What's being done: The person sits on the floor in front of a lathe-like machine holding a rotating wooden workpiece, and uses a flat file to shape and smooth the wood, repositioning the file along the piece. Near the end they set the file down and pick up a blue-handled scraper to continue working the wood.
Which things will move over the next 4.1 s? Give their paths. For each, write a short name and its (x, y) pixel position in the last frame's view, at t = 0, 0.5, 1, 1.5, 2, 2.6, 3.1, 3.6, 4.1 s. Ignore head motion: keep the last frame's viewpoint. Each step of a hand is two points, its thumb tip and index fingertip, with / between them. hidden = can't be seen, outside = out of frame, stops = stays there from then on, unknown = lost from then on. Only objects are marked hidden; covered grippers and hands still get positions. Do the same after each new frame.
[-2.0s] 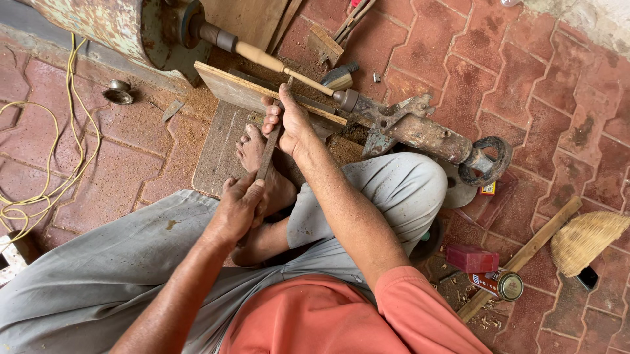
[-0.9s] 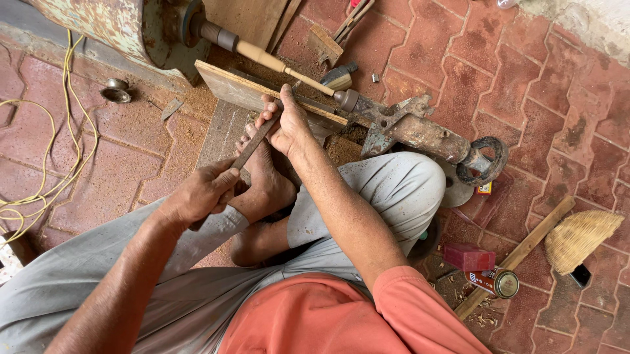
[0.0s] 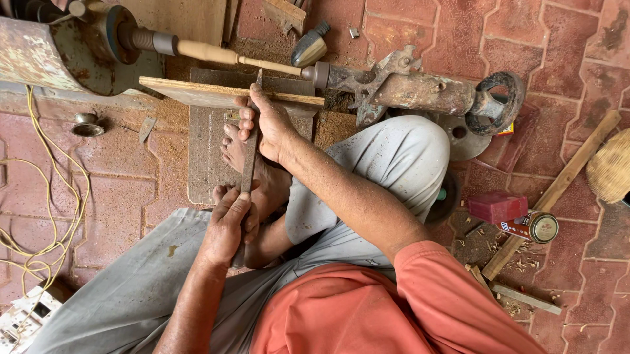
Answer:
flat metal file: (248, 167) (224, 162) (225, 170) (233, 172) (225, 179) (216, 181) (224, 181) (234, 180) (228, 183)
left hand: (244, 193)/(260, 183) (217, 187)/(232, 178) (218, 196)/(233, 186) (227, 198)/(242, 187) (217, 205)/(233, 195) (208, 202)/(226, 197) (217, 205)/(232, 197) (229, 207)/(244, 196) (222, 210)/(236, 200)
right hand: (256, 86)/(238, 105) (241, 77)/(222, 97) (239, 86)/(221, 105) (240, 89)/(224, 109) (240, 95)/(223, 114) (240, 97)/(223, 116) stops

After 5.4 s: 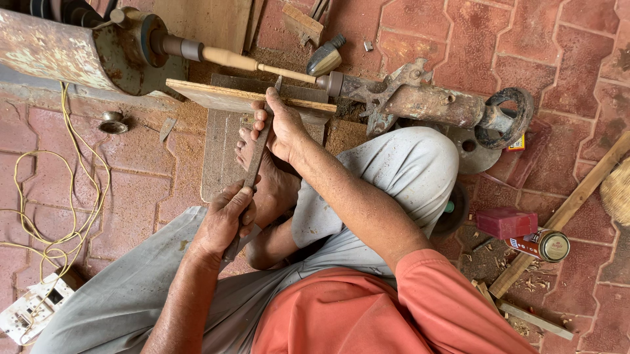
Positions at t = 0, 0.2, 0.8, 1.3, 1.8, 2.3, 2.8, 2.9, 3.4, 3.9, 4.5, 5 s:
flat metal file: (254, 168) (256, 168) (266, 169) (260, 168) (250, 167) (240, 167) (249, 168) (252, 168) (260, 167) (246, 165) stops
left hand: (247, 189)/(260, 181) (250, 190)/(263, 181) (265, 191)/(275, 179) (257, 189)/(267, 194) (246, 189)/(256, 191) (233, 186)/(245, 189) (243, 191)/(254, 188) (246, 193)/(257, 186) (258, 191)/(268, 197) (238, 188)/(251, 188) stops

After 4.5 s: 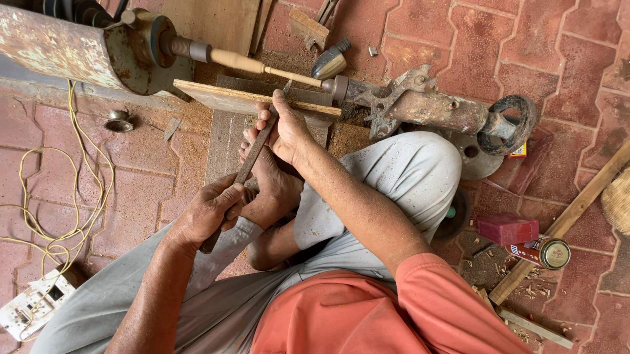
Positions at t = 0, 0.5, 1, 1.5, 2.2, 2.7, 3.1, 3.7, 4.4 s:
flat metal file: (247, 165) (250, 165) (260, 169) (258, 170) stops
left hand: (239, 186)/(251, 187) (243, 186)/(255, 190) (253, 194)/(263, 184) (246, 192)/(260, 179) (242, 194)/(257, 183) (238, 193)/(250, 181) (241, 194)/(252, 180) (242, 191)/(256, 182) (243, 193)/(257, 191)

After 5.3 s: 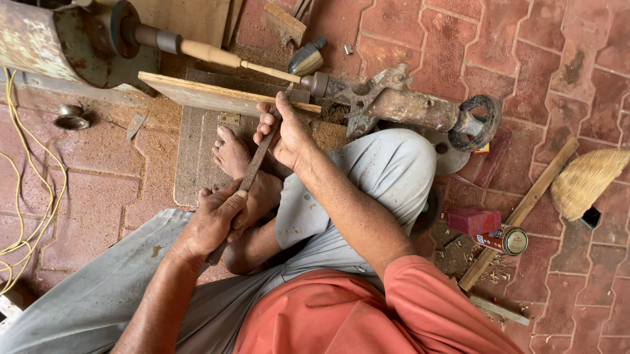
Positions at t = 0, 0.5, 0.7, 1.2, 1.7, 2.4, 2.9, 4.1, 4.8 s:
flat metal file: (252, 172) (248, 168) (248, 167) (241, 167) (241, 168) (264, 174) (247, 171) (269, 172) (246, 172)
left hand: (241, 197)/(255, 187) (237, 189)/(246, 178) (238, 188)/(249, 176) (231, 184)/(237, 172) (231, 185)/(240, 174) (260, 199)/(267, 185) (241, 193)/(252, 197) (271, 196)/(275, 180) (241, 196)/(253, 192)
right hand: (284, 93)/(261, 108) (285, 93)/(263, 108) (285, 92)/(263, 107) (285, 91)/(263, 106) (284, 92)/(262, 108) (279, 93)/(260, 111) (270, 90)/(250, 106) stops

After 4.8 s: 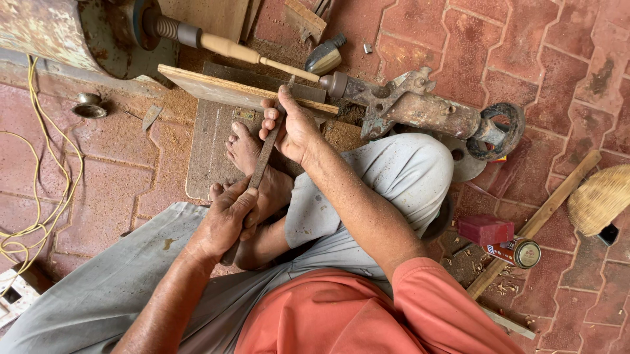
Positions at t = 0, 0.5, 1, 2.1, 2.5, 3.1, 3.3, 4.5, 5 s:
flat metal file: (260, 169) (271, 170) (284, 170) (266, 170) (280, 169) (276, 171) (269, 170) (272, 172) (256, 168)
left hand: (254, 194)/(266, 190) (268, 194)/(278, 190) (286, 195)/(292, 179) (264, 191)/(272, 198) (282, 194)/(289, 179) (273, 195)/(283, 186) (266, 194)/(274, 197) (269, 196)/(276, 184) (249, 188)/(260, 195)

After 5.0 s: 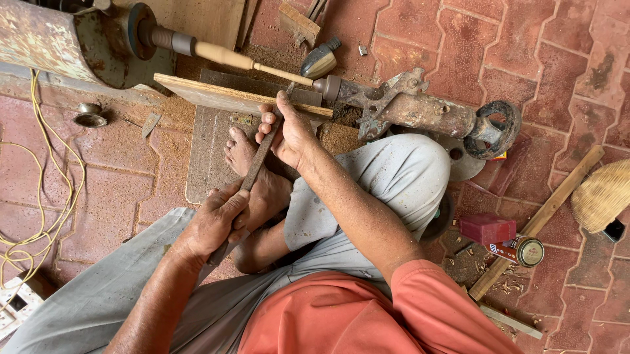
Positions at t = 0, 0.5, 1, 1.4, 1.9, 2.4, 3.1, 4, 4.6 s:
flat metal file: (253, 172) (255, 173) (268, 175) (279, 174) (282, 175) (262, 175) (276, 177) (258, 172) (277, 177)
left hand: (246, 192)/(257, 198) (246, 196)/(258, 198) (265, 198)/(275, 197) (280, 199)/(289, 186) (284, 199)/(291, 185) (256, 196)/(262, 207) (274, 200)/(284, 185) (252, 195)/(263, 196) (276, 200)/(283, 184)

